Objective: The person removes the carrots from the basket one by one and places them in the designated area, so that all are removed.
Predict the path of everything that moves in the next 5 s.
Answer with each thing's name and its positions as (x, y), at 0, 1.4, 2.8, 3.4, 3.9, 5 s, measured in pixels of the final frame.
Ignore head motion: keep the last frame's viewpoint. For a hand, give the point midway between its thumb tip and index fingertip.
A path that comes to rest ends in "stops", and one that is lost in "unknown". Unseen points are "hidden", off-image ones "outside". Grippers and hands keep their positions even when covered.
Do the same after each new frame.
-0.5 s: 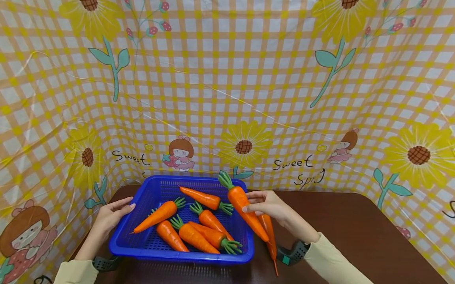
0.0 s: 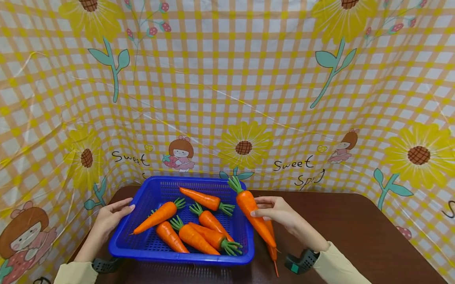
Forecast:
orange toy carrot with green top: (254, 215) (279, 222) (289, 229) (287, 230) (285, 230) (282, 232)
right hand: (264, 205) (291, 211) (301, 221) (299, 222) (297, 222) (294, 225)

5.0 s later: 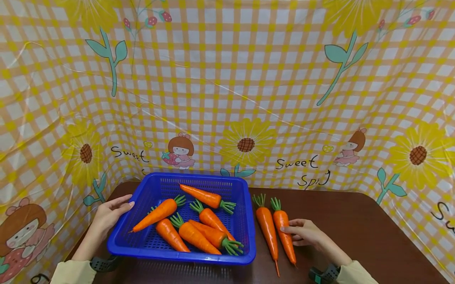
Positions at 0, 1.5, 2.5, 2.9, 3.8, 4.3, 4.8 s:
orange toy carrot with green top: (284, 231) (282, 231) (280, 241) stops
right hand: (296, 225) (297, 223) (300, 219) (299, 212) (271, 198) (246, 195) (226, 196)

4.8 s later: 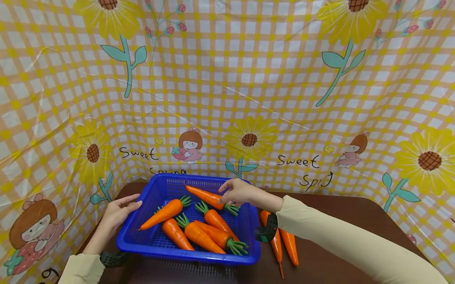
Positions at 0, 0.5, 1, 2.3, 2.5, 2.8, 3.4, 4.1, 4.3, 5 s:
orange toy carrot with green top: (164, 213) (164, 213) (164, 213) (164, 213) (164, 213) (167, 205) (166, 206) (164, 208) (168, 207) (171, 203)
left hand: (155, 198) (155, 198) (158, 196) (160, 187) stops
right hand: (232, 196) (217, 196) (208, 190) (189, 190) (189, 191) (188, 194) (180, 195) (177, 198) (175, 199) (179, 197)

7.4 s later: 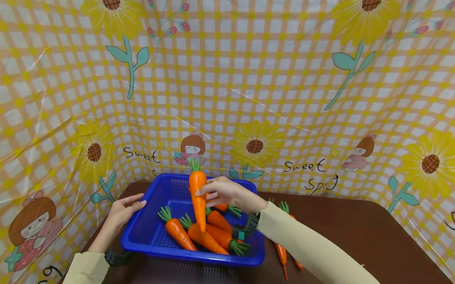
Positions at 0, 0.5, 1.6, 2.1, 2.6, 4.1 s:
orange toy carrot with green top: (199, 196) (220, 194) (266, 198) (285, 204) (298, 212) (313, 232)
right hand: (210, 189) (233, 183) (281, 184) (300, 190) (312, 198) (327, 221)

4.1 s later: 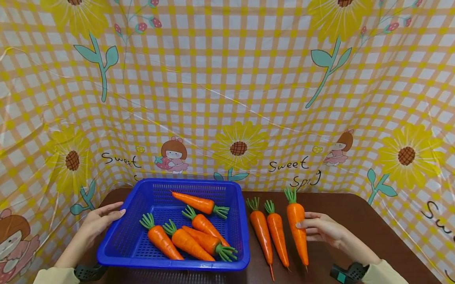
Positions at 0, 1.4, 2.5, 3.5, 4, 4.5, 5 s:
orange toy carrot with green top: (298, 229) (292, 233) (288, 234) (286, 242) stops
right hand: (311, 217) (307, 225) (305, 228) (313, 222) (310, 214) (300, 206) (282, 196)

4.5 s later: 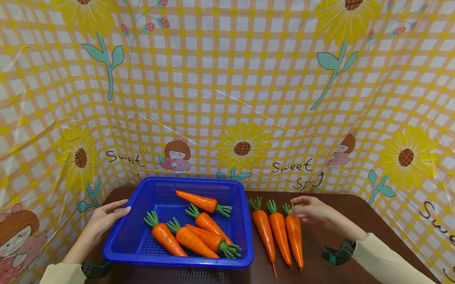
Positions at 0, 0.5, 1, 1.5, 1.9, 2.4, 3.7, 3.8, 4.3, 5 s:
right hand: (302, 205) (285, 196) (265, 192) (251, 192) (240, 198) (229, 203) (228, 199) (228, 199) (227, 201) (220, 198)

